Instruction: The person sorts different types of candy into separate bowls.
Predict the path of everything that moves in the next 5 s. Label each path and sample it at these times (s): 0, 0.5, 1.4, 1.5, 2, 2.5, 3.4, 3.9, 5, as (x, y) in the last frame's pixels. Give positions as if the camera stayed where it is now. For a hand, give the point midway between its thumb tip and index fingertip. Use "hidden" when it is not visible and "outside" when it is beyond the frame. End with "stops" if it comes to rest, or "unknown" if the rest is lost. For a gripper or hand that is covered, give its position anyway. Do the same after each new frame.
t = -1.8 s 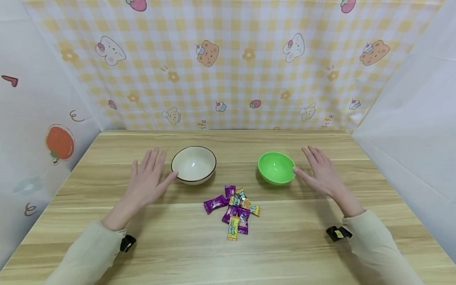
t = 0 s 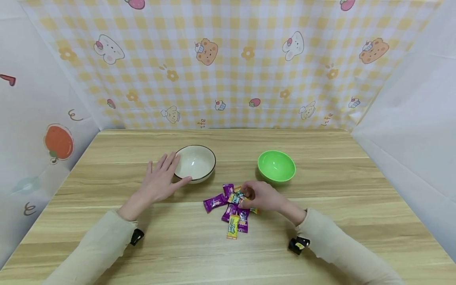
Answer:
yellow wrapped candy: (238, 199) (239, 198) (238, 181) (237, 177) (225, 161) (206, 160) (191, 168) stops
right hand: (238, 202) (238, 201) (240, 182) (239, 178) (226, 161) (207, 156) (233, 180) (236, 191) (234, 184)

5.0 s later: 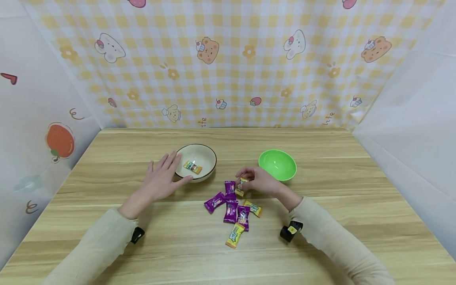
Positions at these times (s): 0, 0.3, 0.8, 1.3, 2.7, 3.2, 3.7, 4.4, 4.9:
yellow wrapped candy: (242, 187) (239, 181) (231, 167) (220, 158) (202, 166) stops
right hand: (235, 183) (235, 177) (227, 163) (214, 154) (228, 176) (244, 196) (248, 204) (248, 209) (248, 200)

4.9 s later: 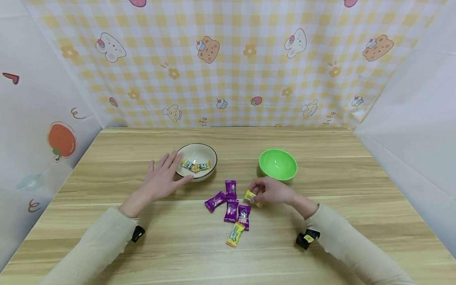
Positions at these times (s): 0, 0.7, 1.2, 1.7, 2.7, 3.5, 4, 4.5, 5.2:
yellow wrapped candy: (253, 199) (246, 189) (235, 182) (224, 173) (196, 173) stops
right hand: (248, 199) (240, 188) (230, 181) (218, 171) (208, 152) (229, 209) (231, 222) (231, 229) (229, 235)

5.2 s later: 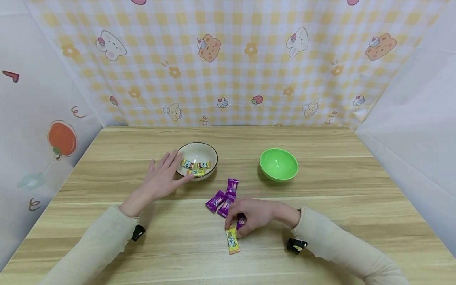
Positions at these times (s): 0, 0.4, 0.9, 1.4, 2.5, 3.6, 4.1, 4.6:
yellow wrapped candy: (232, 241) (232, 241) (230, 234) (230, 207) (209, 155) (195, 166) stops
right hand: (229, 235) (229, 241) (228, 237) (229, 210) (210, 157) (244, 169) (271, 167) (280, 167)

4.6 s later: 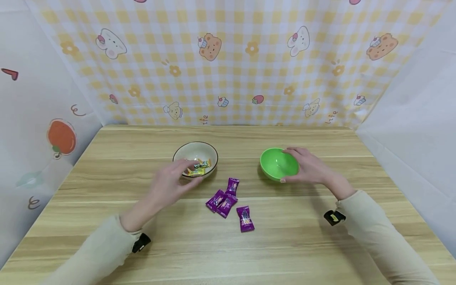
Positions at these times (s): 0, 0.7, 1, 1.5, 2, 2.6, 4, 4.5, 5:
purple wrapped candy: (216, 200) (216, 200) (217, 199) (220, 198) (221, 196) (230, 183) (277, 167) stops
left hand: (198, 172) (209, 199) (214, 199) (219, 200) (220, 199) (229, 183) (271, 160) (251, 173) (228, 196)

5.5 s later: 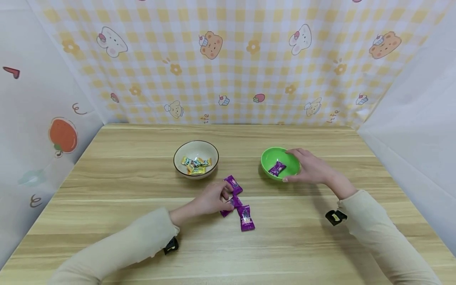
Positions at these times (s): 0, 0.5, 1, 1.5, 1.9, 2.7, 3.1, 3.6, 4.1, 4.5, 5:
purple wrapped candy: (230, 206) (231, 202) (235, 192) (245, 179) (257, 174) (277, 164) (281, 168) stops
left hand: (231, 202) (231, 205) (236, 191) (245, 178) (259, 171) (276, 159) (267, 160) (250, 195) (248, 211) (247, 220) (245, 222)

